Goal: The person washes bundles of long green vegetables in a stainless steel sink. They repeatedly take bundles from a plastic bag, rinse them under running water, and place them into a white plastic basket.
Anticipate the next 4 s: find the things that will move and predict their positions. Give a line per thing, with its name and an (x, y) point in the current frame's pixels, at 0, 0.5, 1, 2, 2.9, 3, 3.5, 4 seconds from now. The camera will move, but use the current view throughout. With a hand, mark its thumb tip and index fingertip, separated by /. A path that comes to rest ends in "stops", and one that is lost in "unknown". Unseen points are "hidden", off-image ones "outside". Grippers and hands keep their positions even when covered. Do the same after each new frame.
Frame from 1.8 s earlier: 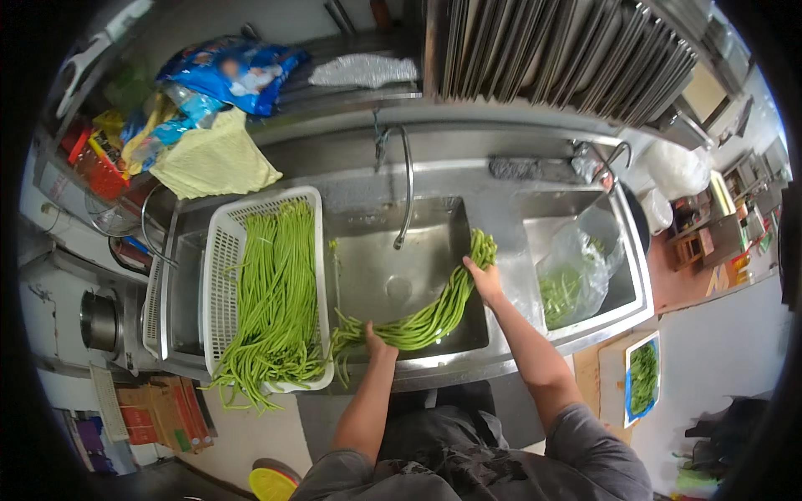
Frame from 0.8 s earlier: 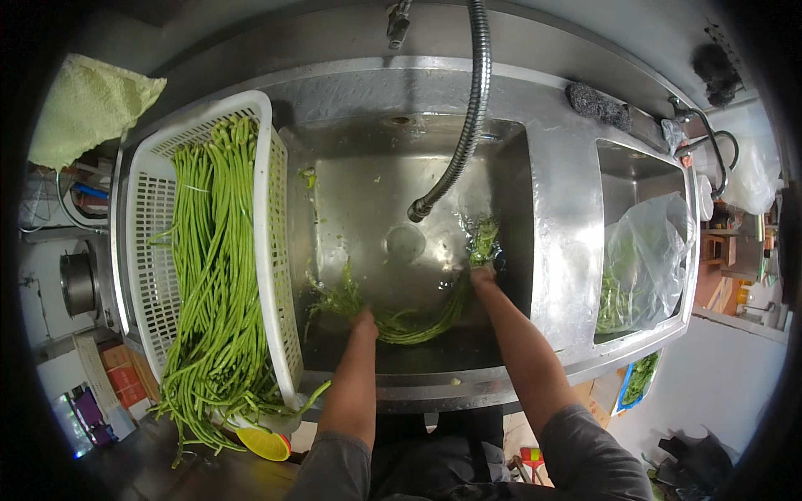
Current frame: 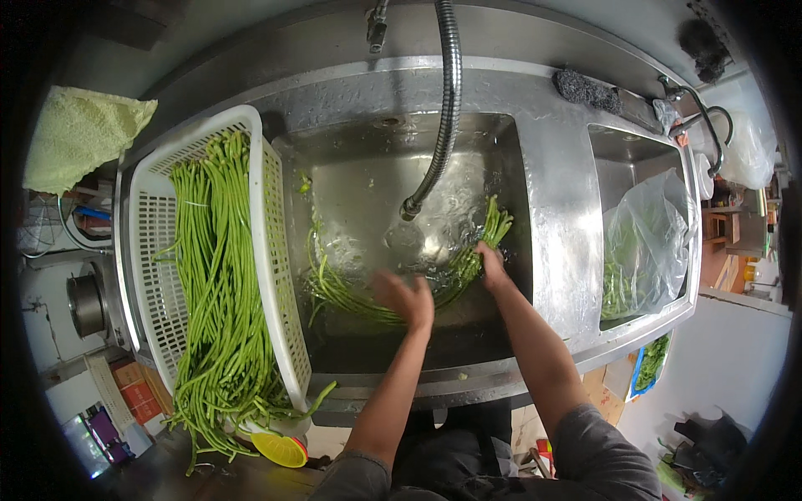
bundle of long green beans: (432, 298) (425, 309) (413, 335) (479, 323) (605, 371) (612, 379) (642, 386) (641, 411)
left hand: (414, 275)/(380, 272) (441, 255)/(442, 261) (449, 317)/(440, 307) (453, 337)/(429, 299) (404, 303)/(443, 283) (406, 308)/(444, 292) (386, 377)/(431, 361) (322, 407)/(362, 387)
right hand: (477, 248)/(474, 245) (481, 229)/(469, 229) (459, 259)/(457, 266) (556, 313)/(562, 275) (732, 416)/(745, 377) (738, 401)/(745, 369) (752, 352)/(747, 335) unknown

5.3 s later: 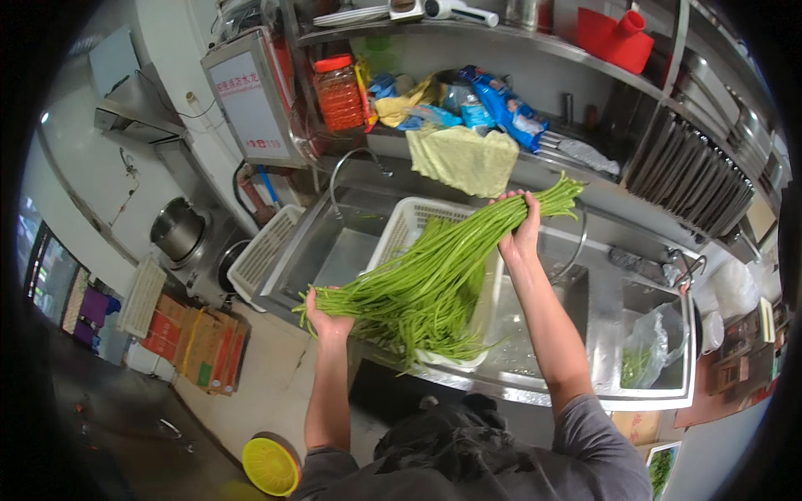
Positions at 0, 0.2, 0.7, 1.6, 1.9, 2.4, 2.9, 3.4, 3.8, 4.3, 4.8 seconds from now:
bundle of long green beans: (432, 266) (396, 286) (398, 297) (396, 294) (410, 273) stops
left hand: (313, 289)/(327, 286) (288, 321)/(301, 317) (304, 342)/(316, 338) (355, 356)/(353, 355) (362, 354)/(366, 354) (377, 337)/(388, 332) (426, 334)/(418, 325) (558, 360)/(560, 359) (613, 349)/(614, 350) (672, 330)/(673, 330) (648, 382)/(645, 386)
right hand: (529, 193)/(521, 193) (465, 209)/(455, 214) (420, 232)/(431, 242) (434, 244)/(434, 249) (460, 276)/(452, 279) (533, 308)/(526, 306) (618, 377)/(613, 372) (635, 408)/(632, 403) (662, 405)/(659, 400) (678, 352)/(675, 347) (650, 344)/(656, 349)

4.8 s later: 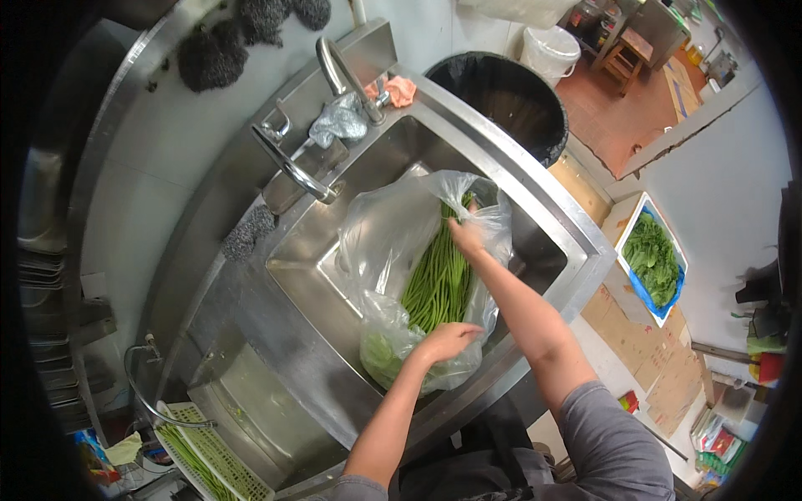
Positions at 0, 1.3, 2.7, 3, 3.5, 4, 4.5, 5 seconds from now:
bundle of long green beans: (437, 282) (432, 290) (429, 303) (427, 324) hidden hidden outside (345, 492)
clear plastic bag: (420, 278) (423, 291) (417, 295) (409, 294) stops
left hand: (474, 337)/(479, 331) (456, 262)/(432, 233) (431, 319)/(417, 293) (420, 376)/(425, 351) (382, 464)/(451, 440) outside/(250, 500) (252, 499)/(243, 485) outside/(282, 497)
right hand: (443, 223)/(466, 205) (446, 251)/(470, 219) (436, 301)/(437, 267) (427, 333)/(446, 295) unknown

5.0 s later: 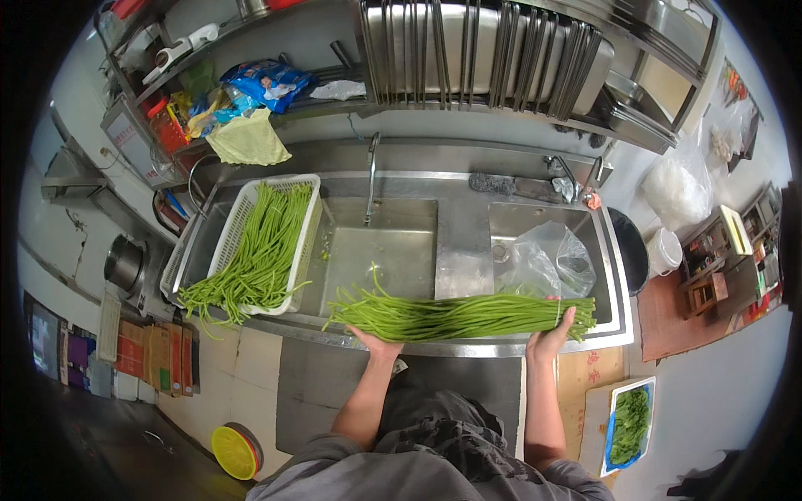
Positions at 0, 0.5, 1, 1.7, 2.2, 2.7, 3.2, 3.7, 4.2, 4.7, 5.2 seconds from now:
bundle of long green beans: (457, 317) (418, 299) (385, 282) (378, 320) (387, 311) (376, 298) (394, 286) (378, 298) (374, 293) (381, 296) (407, 291)
left hand: (347, 321)/(376, 296) (341, 296)/(359, 284) (320, 299)/(338, 284) (334, 298)/(341, 311) (345, 304)/(360, 311) (410, 295)/(403, 277) (383, 316)/(372, 294) (407, 304)/(400, 282) (401, 288)/(390, 271) (372, 293)/(387, 285) (354, 293)/(367, 288)
right hand: (576, 310)/(560, 297) (519, 283)/(507, 276) (437, 237)/(447, 239) (430, 292)/(442, 296) (427, 273)/(435, 281) (411, 270)/(415, 271) (426, 251)/(434, 252) (421, 262)/(428, 263) (419, 260)/(426, 262) (419, 270)/(428, 270) (438, 269)/(441, 267)

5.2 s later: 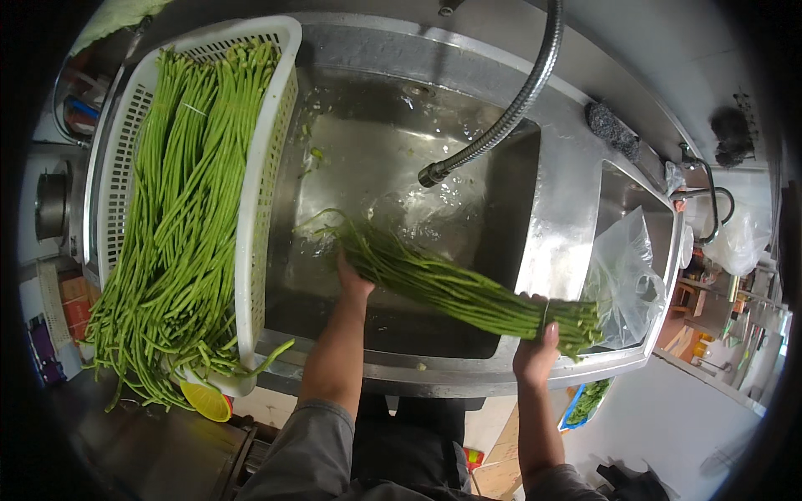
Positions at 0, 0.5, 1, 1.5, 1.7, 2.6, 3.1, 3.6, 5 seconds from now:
bundle of long green beans: (457, 294) (511, 320) (555, 364) (552, 350) (564, 348) (578, 297) (569, 312) (534, 340) (130, 259)
left hand: (344, 244)/(365, 233) (365, 263)/(408, 256) (398, 228)/(443, 219) (364, 228)/(412, 229) (372, 223)/(412, 225) (318, 110)/(369, 120) (259, 144)/(318, 139) (219, 216)/(257, 216) (68, 345)/(67, 318)
right hand: (552, 325)/(544, 298) (653, 387)/(641, 355) (696, 442)/(696, 418) (699, 426)/(700, 395) (703, 409)/(703, 383) (727, 359)/(718, 337) (723, 365)/(719, 342) (719, 389)/(724, 353) (162, 63)/(154, 80)

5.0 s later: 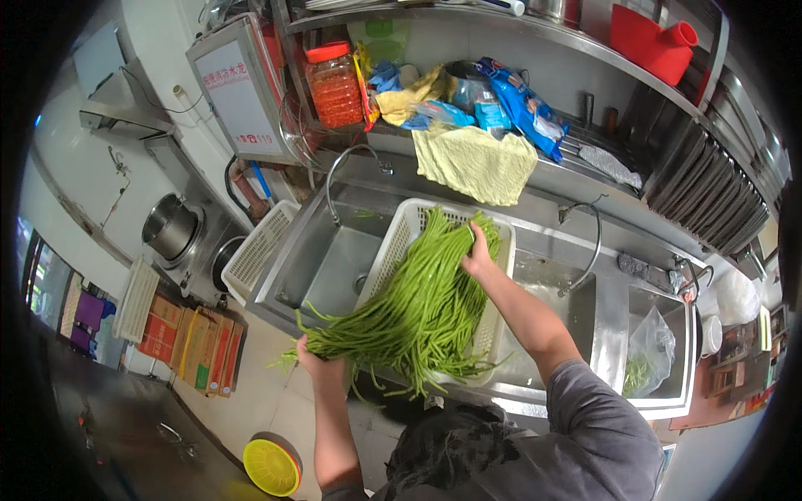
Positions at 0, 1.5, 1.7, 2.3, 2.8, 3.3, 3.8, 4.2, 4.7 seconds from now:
bundle of long green beans: (403, 307) (426, 281) stops
clear plastic bag: (648, 353) (648, 353) (648, 353) (648, 353) (648, 353) (648, 353) (648, 354) (637, 360) (631, 364)
left hand: (306, 333)/(320, 317) (423, 298)/(425, 291) (499, 324)/(503, 321) (562, 381)/(565, 380) (584, 384)/(586, 384) (611, 362)/(613, 363) (661, 348)/(661, 348) (638, 386)/(639, 386) (640, 371)/(639, 371)
right hand: (472, 222)/(455, 225) (542, 314)/(531, 320) (565, 350)/(556, 350) (621, 431)/(618, 426) (607, 456)/(609, 449) (654, 414)/(653, 410) (647, 371)/(643, 366) (654, 361)/(652, 360) (638, 361)/(632, 367)

